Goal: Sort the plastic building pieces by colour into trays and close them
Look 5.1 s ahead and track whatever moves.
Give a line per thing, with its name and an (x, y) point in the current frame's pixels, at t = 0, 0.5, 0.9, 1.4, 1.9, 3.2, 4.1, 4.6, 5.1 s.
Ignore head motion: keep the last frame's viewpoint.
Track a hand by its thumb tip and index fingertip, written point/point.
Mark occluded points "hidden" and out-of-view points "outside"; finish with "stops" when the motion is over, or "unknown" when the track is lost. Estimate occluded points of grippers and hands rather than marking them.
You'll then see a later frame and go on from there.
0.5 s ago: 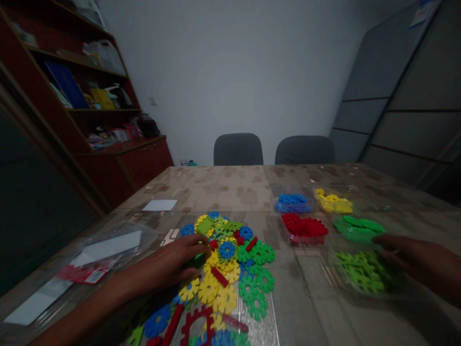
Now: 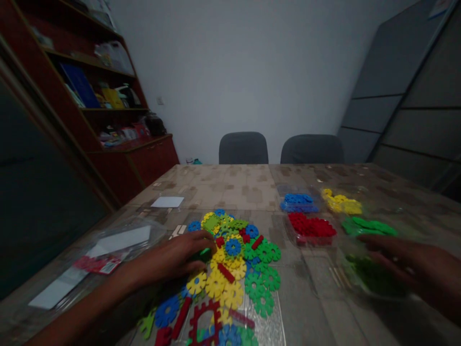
bunch of green gear pieces: (262, 286) (257, 291) (259, 289) (263, 299) (274, 277) (264, 276) (374, 216) hidden hidden
right hand: (370, 256)/(353, 250) (271, 306)/(253, 280) (269, 281)/(264, 274) (277, 318)/(258, 288) (291, 282)/(281, 279) (270, 297)/(263, 276) (384, 206)/(374, 210) (314, 225)/(305, 226) (268, 263)/(264, 248)

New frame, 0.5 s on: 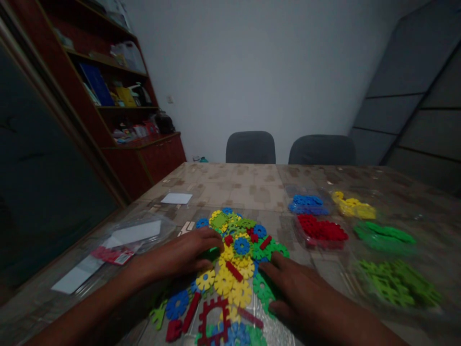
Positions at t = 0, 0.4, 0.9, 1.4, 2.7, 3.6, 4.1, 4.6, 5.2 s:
bunch of green gear pieces: (264, 291) (267, 289) (270, 300) (281, 279) (271, 276) (390, 222) hidden hidden hidden
left hand: (210, 265)/(227, 251) (213, 266)/(227, 254) (211, 265)/(227, 254) (212, 266)/(227, 254) (213, 265)/(226, 253) (213, 265)/(226, 253) (216, 262)/(227, 253) (217, 264)/(228, 257) (223, 266)/(237, 247)
right hand: (279, 307)/(261, 280) (277, 281)/(272, 275) (285, 320)/(266, 288) (299, 285)/(289, 280) (278, 298)/(270, 276) (402, 212)/(391, 216) (326, 228)/(316, 228) (276, 264)/(272, 248) (271, 279)/(268, 268)

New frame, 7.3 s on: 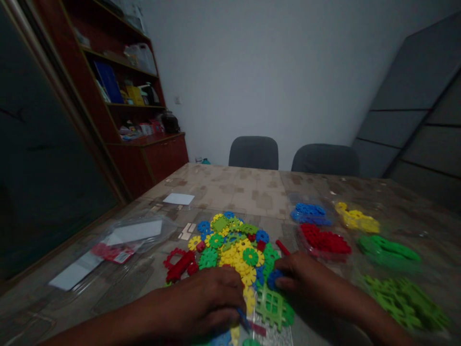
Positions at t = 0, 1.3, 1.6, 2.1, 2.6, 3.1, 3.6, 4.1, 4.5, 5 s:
blue gear piece: (274, 279) (265, 288) (261, 292) (260, 292) (258, 278) (252, 279) (300, 230) (321, 201) hidden hidden
blue gear piece: (243, 319) (236, 278) (236, 279) (236, 280) (238, 276) (242, 275) (290, 237) (315, 205) hidden hidden
left hand: (241, 321)/(251, 331) (232, 276)/(242, 273) (233, 276)/(243, 274) (233, 279)/(243, 276) (230, 272)/(243, 259) (232, 275)/(247, 255) (232, 261)/(241, 258) (232, 259)/(240, 260) (226, 251)/(234, 252) (224, 258)/(233, 256)
right hand: (279, 285)/(285, 291) (273, 286)/(273, 294) (265, 299)/(262, 278) (267, 313)/(263, 292) (261, 288)/(261, 282) (256, 291)/(254, 284) (295, 234)/(293, 232) (321, 196)/(321, 195) (316, 213)/(311, 210) (271, 287)/(263, 278)

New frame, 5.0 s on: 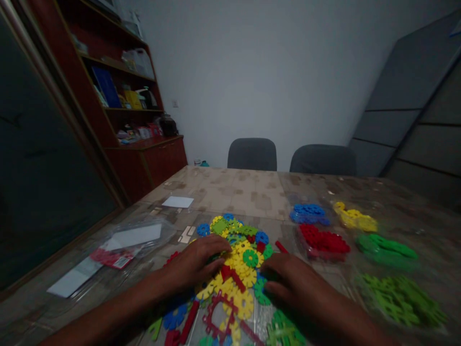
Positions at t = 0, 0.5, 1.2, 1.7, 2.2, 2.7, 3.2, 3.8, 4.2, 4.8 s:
bunch of yellow gear pieces: hidden (242, 264) (243, 256) (254, 259) (250, 275) (254, 282) (241, 271) (251, 261) (256, 257) (252, 262)
left hand: (224, 261)/(233, 258) (226, 265)/(234, 264) (219, 260)/(235, 257) (231, 260)/(235, 262) (231, 261)/(228, 264) (229, 260)/(229, 263) (230, 267)/(237, 261) (231, 264)/(238, 256) (237, 280)/(240, 274) (232, 271)/(237, 272)
right hand: (271, 288)/(263, 279) (260, 291)/(246, 276) (245, 280)/(236, 273) (260, 259)/(251, 255) (256, 294)/(246, 278) (264, 290)/(253, 280) (250, 287)/(251, 285) (258, 268)/(253, 258) (263, 258)/(257, 254) (260, 267)/(256, 262)

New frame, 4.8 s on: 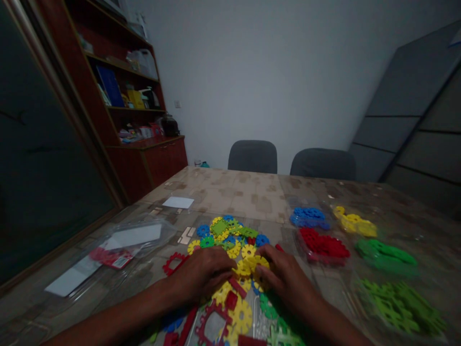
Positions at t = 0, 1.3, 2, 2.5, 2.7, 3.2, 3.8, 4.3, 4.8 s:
bunch of yellow gear pieces: (252, 265) (251, 269) (366, 197) (355, 222) stops
stack of yellow gear pieces: hidden hidden (264, 278) (264, 278) (264, 278) (261, 280) (260, 277) (250, 317) (250, 320)
left hand: (231, 273)/(237, 274) (232, 259)/(232, 265) (228, 257)/(232, 263) (225, 259)/(232, 260) (226, 257)/(233, 257) (227, 282)/(244, 269) (206, 309)/(227, 292) (212, 294)/(221, 289) (220, 303)/(233, 290)
right hand: (260, 270)/(255, 265) (255, 273)/(253, 271) (366, 192)/(364, 199) (361, 195)/(360, 199) unknown

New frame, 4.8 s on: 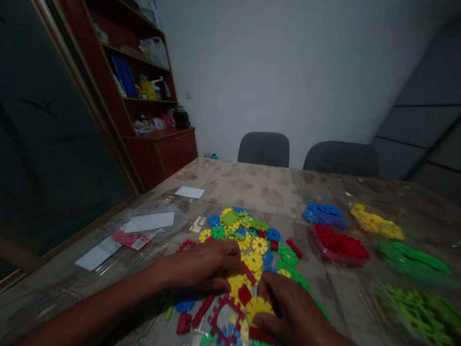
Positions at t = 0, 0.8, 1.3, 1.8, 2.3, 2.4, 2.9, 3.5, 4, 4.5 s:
stack of yellow gear pieces: (259, 309) (263, 294) (265, 269) (256, 264) (247, 271) (249, 268) (251, 267) (256, 266) (259, 270) (287, 252)
left hand: (231, 291)/(244, 280) (207, 279)/(221, 275) (211, 278)/(224, 276) (225, 267)/(239, 272) (231, 274)/(237, 264) (232, 273)/(236, 266) (236, 271)/(240, 262) (241, 263)/(247, 262) (242, 263)/(247, 265) (239, 259)/(246, 263)
right hand: (265, 321)/(266, 306) (265, 298)/(262, 299) (265, 273)/(260, 270) (260, 272)/(253, 253) (253, 260)/(252, 277) (256, 255)/(253, 269) (251, 268)/(246, 265) (263, 277)/(254, 253) (267, 282)/(259, 266) (291, 258)/(280, 243)

